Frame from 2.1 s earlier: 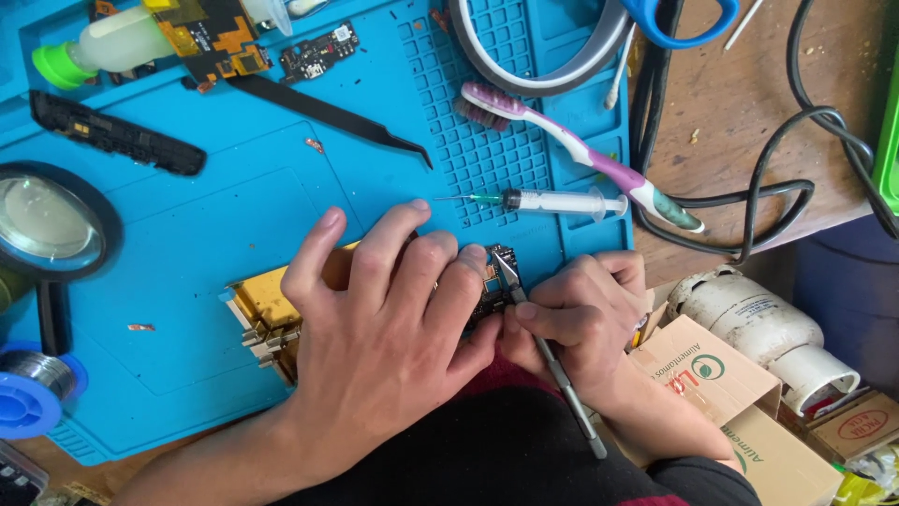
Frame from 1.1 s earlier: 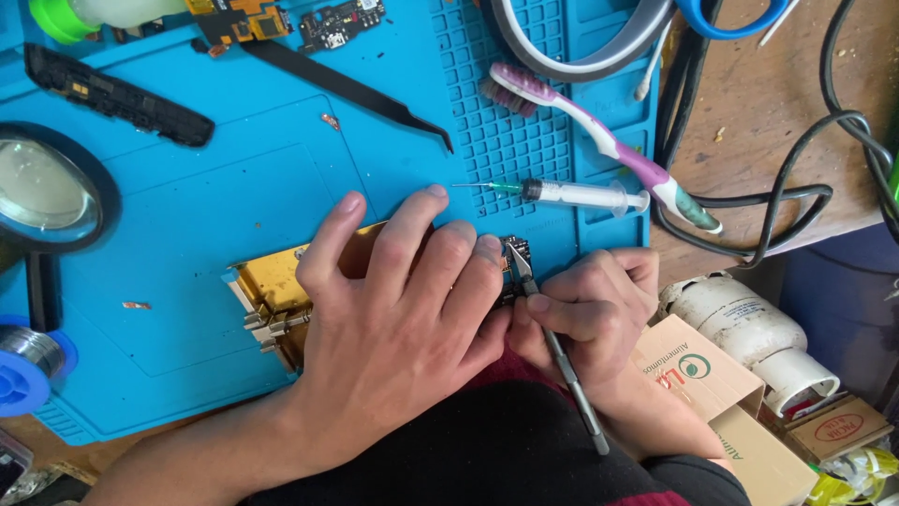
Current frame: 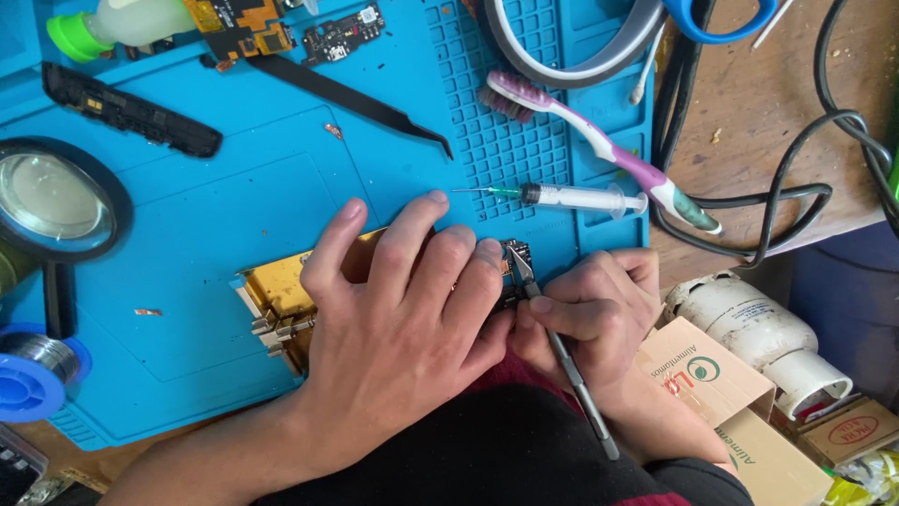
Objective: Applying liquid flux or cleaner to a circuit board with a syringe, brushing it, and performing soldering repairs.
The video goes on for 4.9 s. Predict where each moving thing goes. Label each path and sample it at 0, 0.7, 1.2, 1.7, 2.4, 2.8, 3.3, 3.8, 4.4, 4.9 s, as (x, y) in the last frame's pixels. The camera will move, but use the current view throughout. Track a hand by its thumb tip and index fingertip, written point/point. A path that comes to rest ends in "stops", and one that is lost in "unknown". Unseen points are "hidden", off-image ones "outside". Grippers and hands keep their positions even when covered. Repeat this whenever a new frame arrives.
metal craft knife: (560, 351) (563, 352) (563, 352) (567, 355) (583, 476) (568, 502) (626, 249) outside stops
black phone circuit board: (513, 273) (514, 272) (515, 272) (515, 274) (499, 323) (499, 323) (499, 323) (508, 329) (498, 475) outside
left hand: (500, 284)/(485, 268) (505, 288)/(484, 267) (508, 290)/(486, 272) (511, 290)/(487, 271) (519, 502)/(511, 449) outside/(486, 501) (506, 372)/(499, 270) (500, 368)/(522, 313) (478, 434)/(475, 418) outside
right hand: (527, 307)/(545, 307) (528, 309)/(541, 306) (528, 304)/(543, 307) (531, 312)/(552, 316) (545, 467)/(593, 502) (520, 488)/outside (619, 187)/(640, 199) (535, 178)/(617, 52) (549, 450)/(562, 418) outside

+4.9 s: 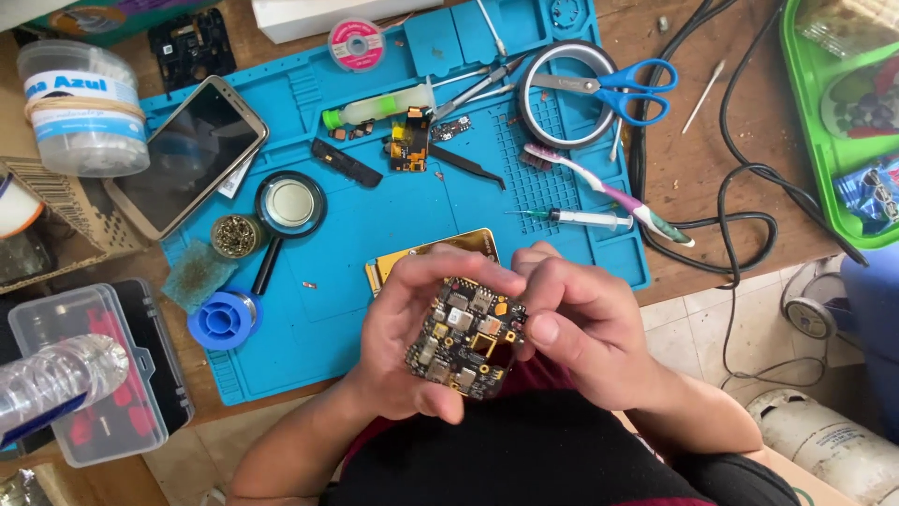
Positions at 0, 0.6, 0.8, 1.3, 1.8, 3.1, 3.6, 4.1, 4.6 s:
black phone circuit board: (468, 337) (429, 286) (444, 277) (422, 257) (413, 243) (411, 236) (381, 265) (377, 271) (392, 270)
clear syringe with green needle: (583, 218) (583, 218) (649, 225) (611, 237) (580, 270) (602, 223) (498, 250) stops
purple and white toothbrush: (607, 190) (607, 190) (607, 190) (607, 190) (607, 190) (607, 190) (588, 187) (555, 279) (544, 278)
left hand: (443, 409)/(471, 267) (379, 294)/(487, 223) (398, 265)/(497, 220) (387, 248)/(469, 231) (379, 236)/(452, 225) (374, 231)/(449, 222) (323, 250)/(420, 242) (328, 251)/(423, 243) (348, 252)/(439, 245)
right hand: (537, 321)/(538, 337) (571, 227)/(597, 206) (637, 237)/(670, 217) (639, 243)/(659, 232) (609, 257)/(630, 255) (627, 215)/(649, 221) (578, 197)/(605, 177) (558, 282)/(568, 273) (547, 280)/(558, 274)

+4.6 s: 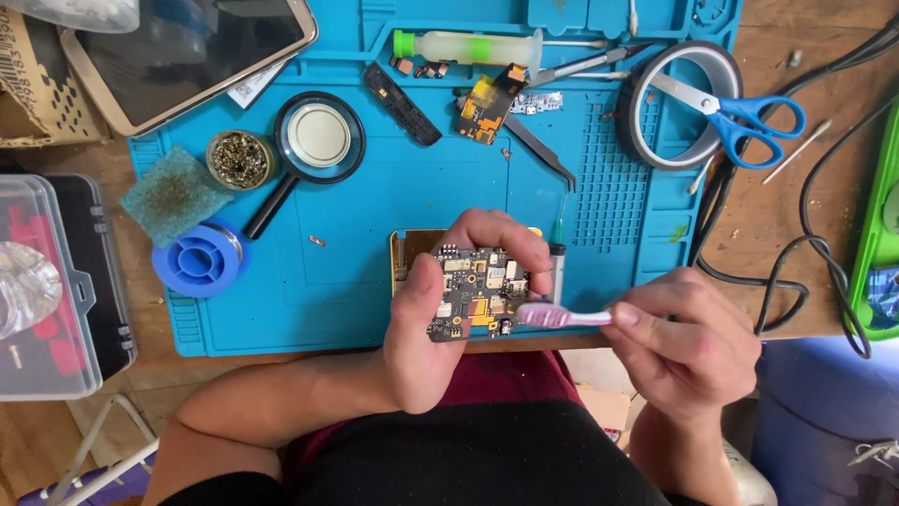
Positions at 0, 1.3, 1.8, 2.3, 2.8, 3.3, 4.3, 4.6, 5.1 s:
black phone circuit board: (475, 292) (479, 301) (484, 296) (480, 297) (486, 294) (499, 294) (497, 262) (493, 260) (497, 253)
purple and white toothbrush: (607, 318) (590, 342) (593, 340) (581, 343) (590, 341) (590, 341) (601, 330) (627, 323) (600, 324)
left hand: (427, 257)/(528, 268) (433, 269)/(536, 282) (436, 260)/(537, 279) (432, 259)/(533, 283) (437, 255)/(534, 280) (447, 253)/(544, 280) (441, 236)/(538, 249) (433, 233)/(537, 244) (441, 235)/(541, 240)
right hand: (606, 319)/(624, 318) (590, 337)/(606, 335) (592, 334)/(612, 334) (581, 345)/(596, 337) (597, 337)/(609, 334) (595, 336)/(605, 337) (602, 334)/(623, 314) (633, 327)/(650, 306) (601, 323)/(624, 313)

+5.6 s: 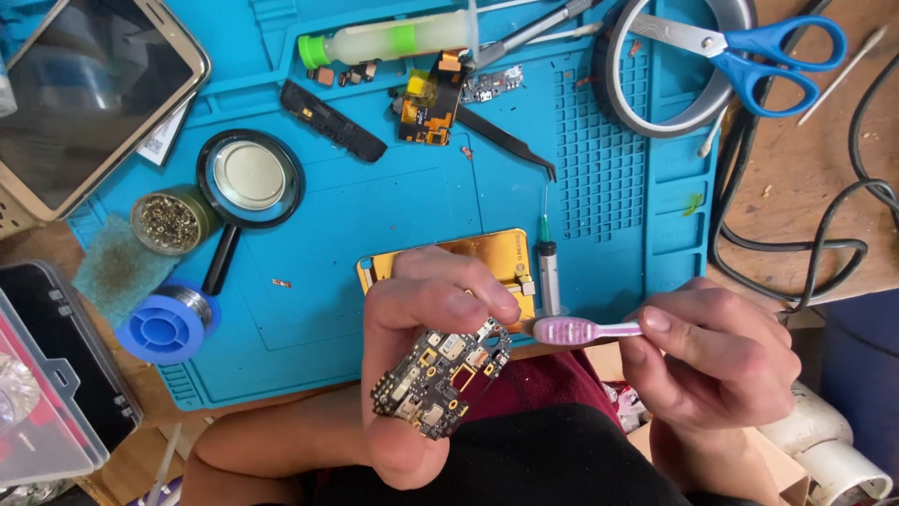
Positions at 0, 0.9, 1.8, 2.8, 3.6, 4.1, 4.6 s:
black phone circuit board: (442, 377) (450, 396) outside (362, 493) (381, 437) (467, 391) hidden
purple and white toothbrush: (629, 329) (655, 266) (630, 242) stops
left hand: (379, 433)/(475, 319) (402, 486)/(466, 331) outside/(407, 481) (263, 475)/(422, 445) (291, 413)/(431, 391) outside unknown
right hand: (629, 333)/(659, 321) (664, 272)/(692, 275) (423, 127)/(424, 40) outside unknown

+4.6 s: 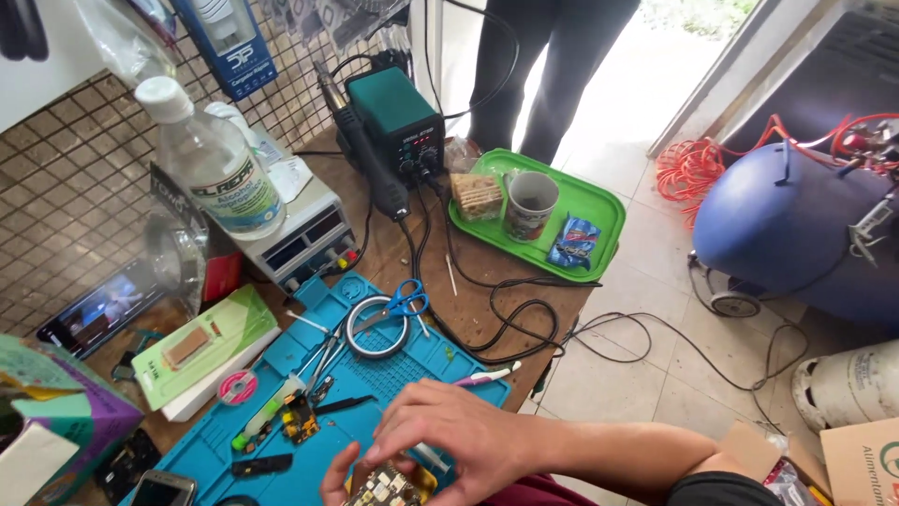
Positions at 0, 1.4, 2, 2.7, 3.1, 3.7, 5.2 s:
black phone circuit board: hidden (366, 441) (395, 429) (398, 431) (374, 440) outside outside
gold circuit board holder: (414, 475) (414, 475) (414, 475) (414, 475) (414, 475) (414, 475) outside
right hand: outside/(373, 454) (447, 406)/(437, 376) (440, 449)/(418, 378) (442, 451)/(413, 376) (401, 467)/(378, 400) outside/(342, 479) outside

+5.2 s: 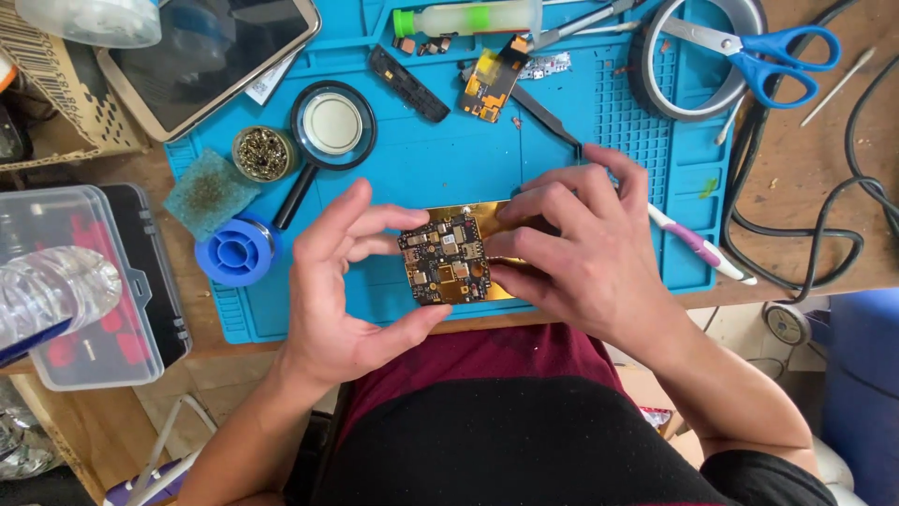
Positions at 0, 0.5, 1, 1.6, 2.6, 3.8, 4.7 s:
black phone circuit board: (445, 261) (435, 250) (394, 257) (459, 293) (482, 259) (469, 264) (468, 258)
gold circuit board holder: (485, 250) (496, 251) (454, 263) (472, 253) (492, 256) (484, 257) (492, 256)
left hand: (447, 310)/(362, 188) (436, 302)/(328, 176) (397, 317)/(289, 170) (465, 332)/(404, 223) (475, 295)/(442, 187) (467, 284)/(485, 216) (463, 282)/(478, 216)
right hand: (478, 265)/(492, 244) (514, 263)/(536, 239) (429, 260)/(473, 262) (471, 257)/(471, 248) (496, 250)/(521, 246) (489, 262)/(524, 254) (497, 258)/(515, 252)

